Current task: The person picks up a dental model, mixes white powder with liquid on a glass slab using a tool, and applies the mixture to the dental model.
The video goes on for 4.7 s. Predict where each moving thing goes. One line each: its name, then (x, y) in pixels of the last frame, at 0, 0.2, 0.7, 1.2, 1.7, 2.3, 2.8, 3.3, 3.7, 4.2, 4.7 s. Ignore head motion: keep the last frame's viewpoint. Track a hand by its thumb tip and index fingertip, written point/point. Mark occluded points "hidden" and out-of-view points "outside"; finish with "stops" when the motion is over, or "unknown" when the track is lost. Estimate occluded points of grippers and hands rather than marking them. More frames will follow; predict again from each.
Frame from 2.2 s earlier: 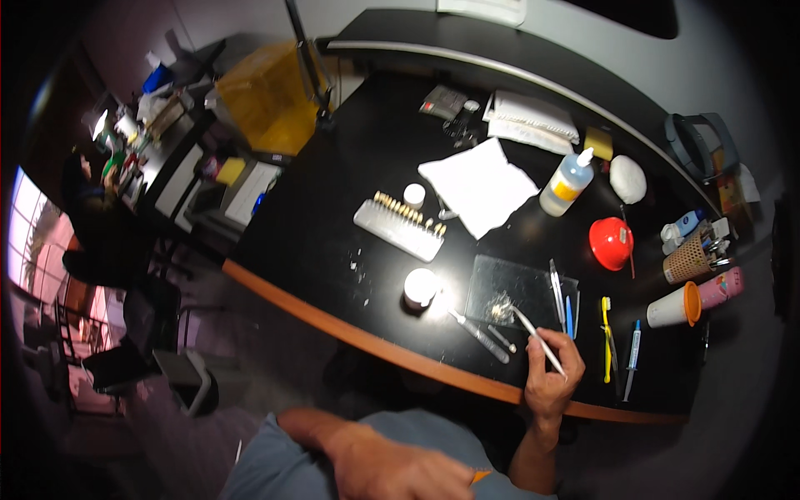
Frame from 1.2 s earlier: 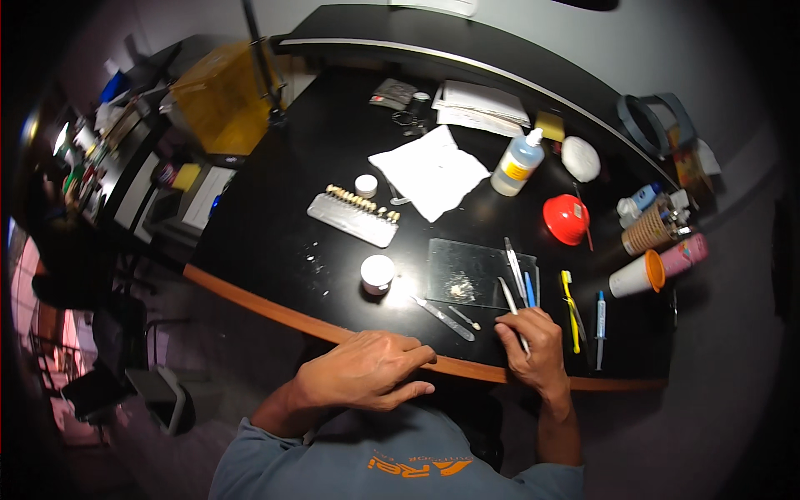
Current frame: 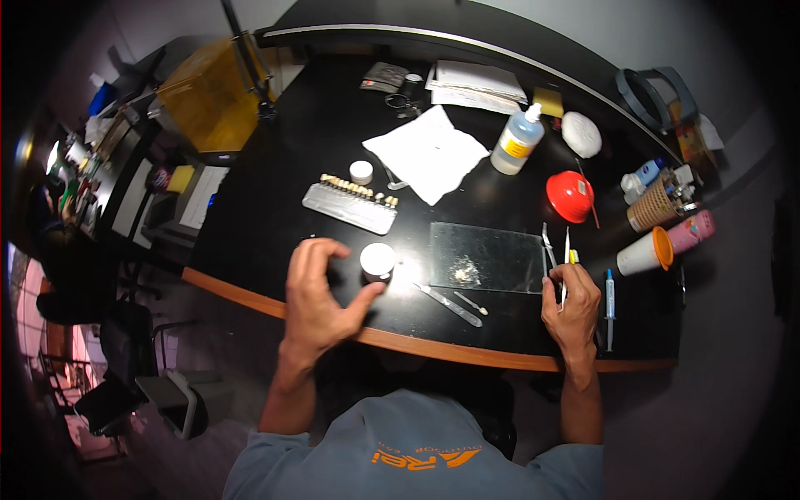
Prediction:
white double-ended spatula tool: (566, 264) (511, 252) (392, 259) (406, 264) (415, 253) (415, 232) (429, 230) (522, 226) (523, 230) stops
white flip-top powder jar: (378, 264) (381, 264) (381, 277) (387, 276) (401, 273) (397, 271) (390, 278) (389, 283) (385, 284) stops
left hand: (373, 284)/(349, 258) (397, 277)/(373, 246) (383, 294)/(380, 263) (391, 292)/(393, 263) (399, 281)/(399, 260) (406, 281)/(400, 261) (412, 299)/(389, 268) (408, 303)/(387, 265) (406, 303)/(381, 266) (401, 295)/(363, 244) (466, 363)/(465, 320)
right hand: (550, 281)/(554, 277) (497, 276)/(500, 266) (387, 295)/(390, 279) (398, 288)/(393, 275) (410, 274)/(402, 267) (410, 246)/(402, 241) (390, 230)/(400, 220) (501, 285)/(511, 237) (516, 299)/(514, 242) (513, 303)/(515, 249) (504, 297)/(511, 243)

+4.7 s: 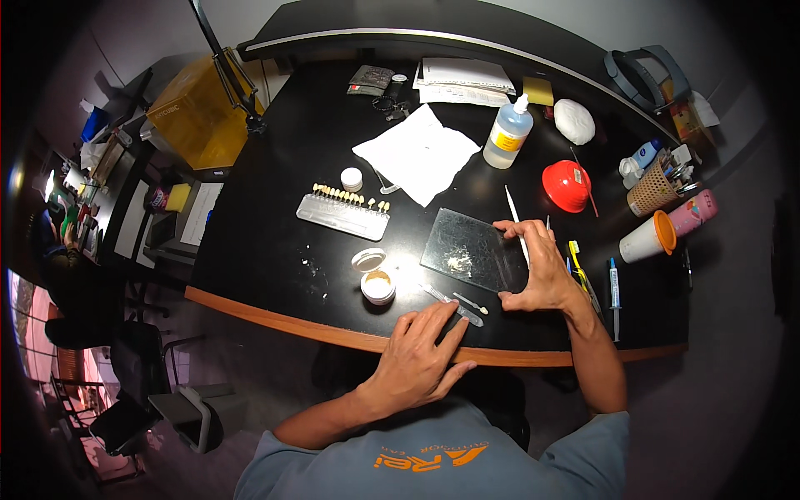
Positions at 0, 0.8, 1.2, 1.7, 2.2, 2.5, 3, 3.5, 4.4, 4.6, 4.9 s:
white double-ended spatula tool: (518, 227) (536, 246) (530, 298) (529, 308) (472, 315) (466, 319) (444, 313) (465, 314) (461, 306) (447, 301) (458, 302)
rectangular glass slab: (475, 251) (475, 257) (465, 294) (412, 357) (393, 358) stops
flat metal scalpel: (451, 305) (450, 287) hidden hidden hidden hidden hidden hidden hidden hidden hidden
left hand: (470, 364)/(466, 320) (473, 326)/(478, 292) (454, 312)/(470, 301) (396, 333)/(418, 342) (376, 326)/(400, 337) (375, 321)/(400, 334) stops
right hand: (506, 293)/(509, 238) (494, 309)/(520, 246) (464, 351)/(517, 279) (543, 339)/(519, 291) (483, 319)/(472, 306) (468, 323)/(460, 313) (448, 316)/(438, 309) (465, 321)/(457, 310) (465, 313)/(458, 302) (448, 307)/(440, 297) (462, 308)/(455, 299)

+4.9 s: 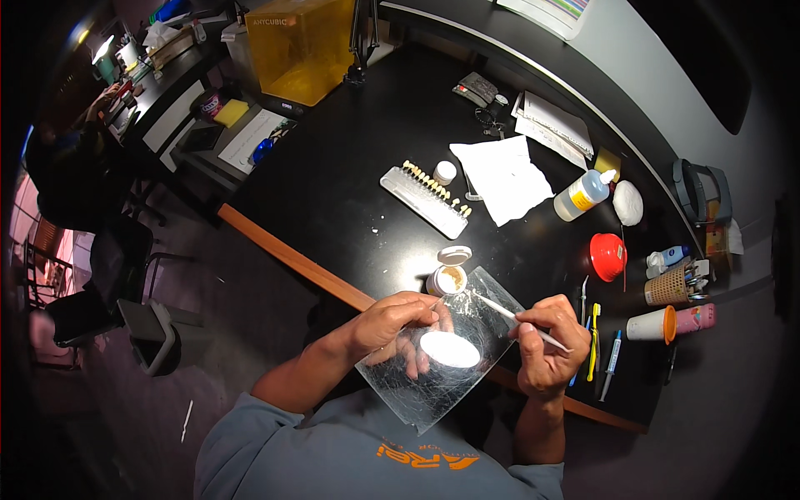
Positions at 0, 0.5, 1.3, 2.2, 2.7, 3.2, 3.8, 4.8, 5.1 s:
white double-ended spatula tool: (519, 320) (508, 316) (554, 315) (585, 320) (591, 280) (576, 267) (578, 272) (577, 306) (567, 306)
rectangular glass slab: (441, 347) (441, 347) (471, 353) (527, 308) (536, 292) (527, 279) (517, 275) (526, 288) (526, 288)
right hand: (520, 326)/(517, 317) (504, 320)/(501, 309) (549, 341)/(547, 323) (511, 353)/(572, 299) (539, 339)/(576, 269) (531, 330)/(565, 258) (524, 327)/(558, 264) (561, 320)/(562, 312) (549, 328)/(555, 316)

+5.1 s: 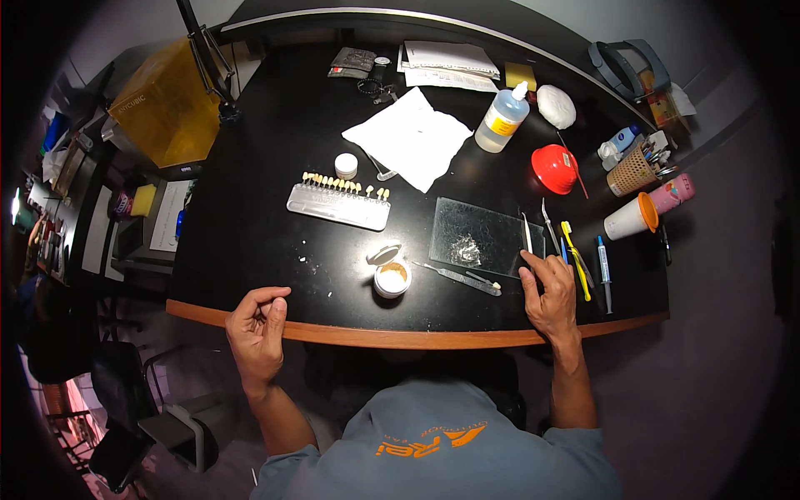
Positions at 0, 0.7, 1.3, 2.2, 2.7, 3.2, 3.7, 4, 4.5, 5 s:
tooth shade guide holder: (339, 204) (339, 204) (339, 204) (350, 206) (360, 203) (360, 203) (356, 202) (336, 207) (319, 212) (319, 212)
single tooth shade tab: (484, 279) (483, 281) (510, 278) (464, 216) (372, 180) (368, 186) hidden hidden hidden hidden
left hand: (281, 299)/(286, 292) (422, 292)/(387, 232) (423, 296)/(401, 251) (330, 229)/(319, 186) (339, 224)/(334, 184) (339, 224)/(333, 183) (337, 225)/(329, 182) (317, 228)/(314, 182) (344, 244)/(328, 207) (401, 197)/(403, 184)
right hand: (523, 269)/(525, 254) (498, 287)/(501, 283) (509, 278)/(513, 279) (478, 220)/(477, 212) (387, 178)/(384, 170) (383, 181)/(375, 176) (463, 180)/(451, 154) (572, 218)/(567, 204) (528, 254)/(537, 250) (525, 253)/(531, 258)

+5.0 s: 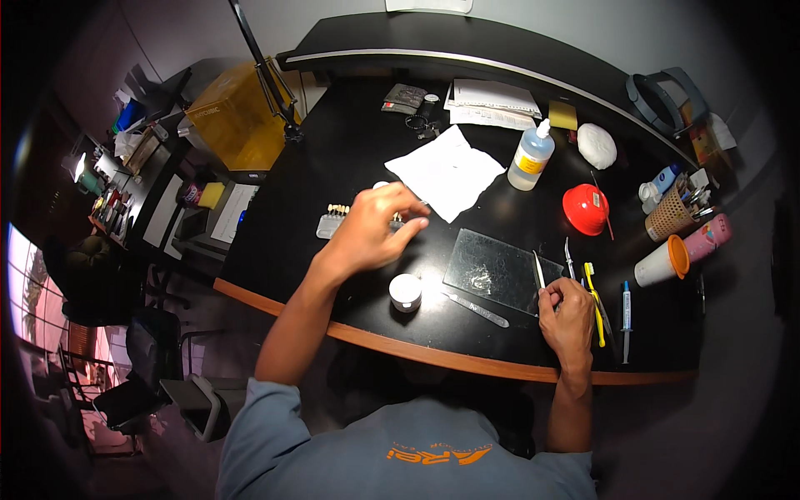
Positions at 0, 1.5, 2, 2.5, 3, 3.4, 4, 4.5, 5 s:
white double-ended spatula tool: (542, 282) (504, 251) (501, 247) (507, 256) (514, 240) (513, 243) (501, 249) (499, 262) (498, 271)
white paper tissue: (446, 170) (486, 204) (492, 203) (480, 196) (481, 201) (478, 196) (477, 201) (460, 198) (456, 202)
left hand: (422, 224)/(425, 212) (475, 234)/(474, 227) (481, 226)/(480, 222) (481, 235)/(483, 225) (465, 216)/(462, 211) (472, 217)/(469, 210) (471, 228)/(469, 223) (465, 228)/(460, 219) (437, 212)/(430, 214)
right hand: (543, 290)/(549, 297) (514, 256)/(509, 246) (516, 249)/(512, 242) (513, 254)/(509, 250) (520, 249)/(518, 240) (521, 250)/(517, 244) (504, 256)/(502, 249) (508, 268)/(508, 261) (498, 275)/(502, 271)

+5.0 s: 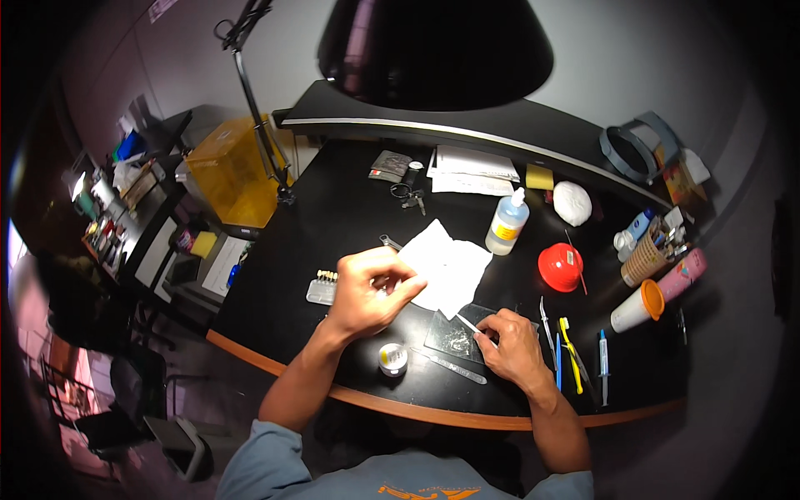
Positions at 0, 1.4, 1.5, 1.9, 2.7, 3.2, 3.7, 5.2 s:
left hand: (420, 281)/(414, 283) outside outside outside outside outside outside (296, 324)/(299, 317)
right hand: (478, 334)/(482, 330) (483, 333)/(485, 326) (480, 333)/(483, 325) (482, 331)/(485, 324) (482, 334)/(483, 325) (480, 333)/(482, 326) (485, 334)/(488, 326) (480, 320)/(487, 313)

